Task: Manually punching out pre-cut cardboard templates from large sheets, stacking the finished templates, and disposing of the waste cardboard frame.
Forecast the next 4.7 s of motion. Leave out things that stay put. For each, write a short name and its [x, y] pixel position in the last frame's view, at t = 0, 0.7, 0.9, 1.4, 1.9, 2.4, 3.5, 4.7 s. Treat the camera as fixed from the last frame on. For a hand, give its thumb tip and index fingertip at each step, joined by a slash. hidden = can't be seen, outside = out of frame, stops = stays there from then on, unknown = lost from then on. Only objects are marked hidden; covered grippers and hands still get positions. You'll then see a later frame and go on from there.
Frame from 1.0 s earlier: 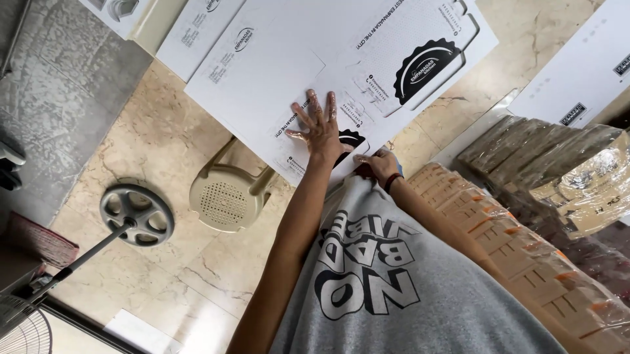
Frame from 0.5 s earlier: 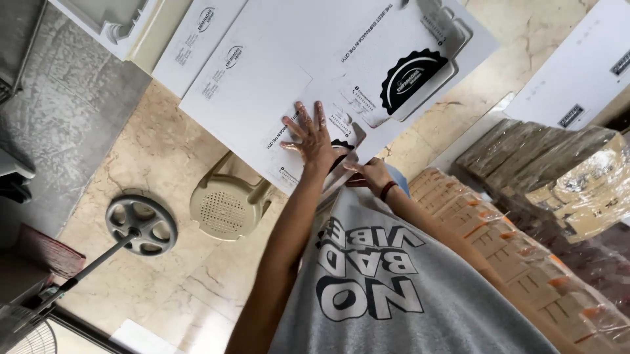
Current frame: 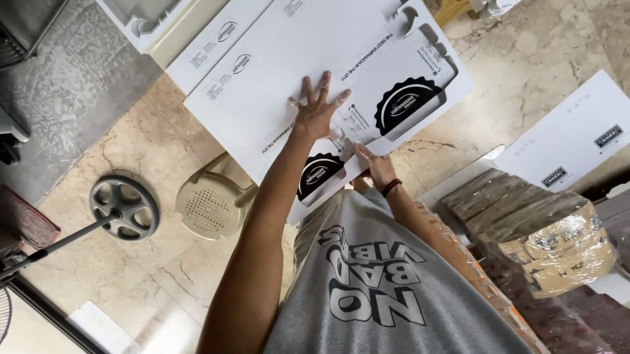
large white printed die-cut cardboard sheet: [330, 90] [327, 89] [326, 95] [319, 112] [311, 107] [310, 94] [304, 93] [304, 95]
left hand: [333, 137]/[347, 89] [323, 137]/[326, 90] [300, 181]/[285, 134] [294, 166]/[282, 140] [253, 177]/[257, 176] [258, 186]/[270, 183] [257, 163]/[279, 163] [211, 154]/[232, 156]
right hand: [359, 146]/[365, 147] [357, 160]/[353, 172] [310, 193]/[320, 198] [286, 211]/[294, 223] [292, 206]/[294, 213] [305, 211]/[319, 219] [245, 164]/[272, 170] [267, 163]/[277, 159]

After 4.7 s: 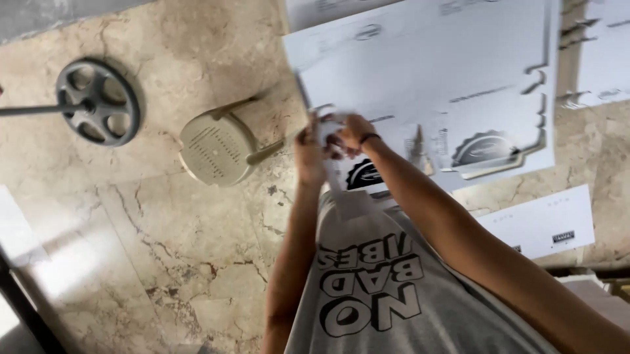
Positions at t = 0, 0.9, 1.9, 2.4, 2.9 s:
left hand: [312, 115]/[329, 126] [333, 188]/[321, 183] [395, 113]/[370, 71] [401, 109]/[368, 72] [438, 115]/[434, 135]
right hand: [334, 143]/[341, 143] [410, 148]/[420, 159] [423, 118]/[420, 136] [439, 114]/[431, 138] [441, 129]/[434, 141]

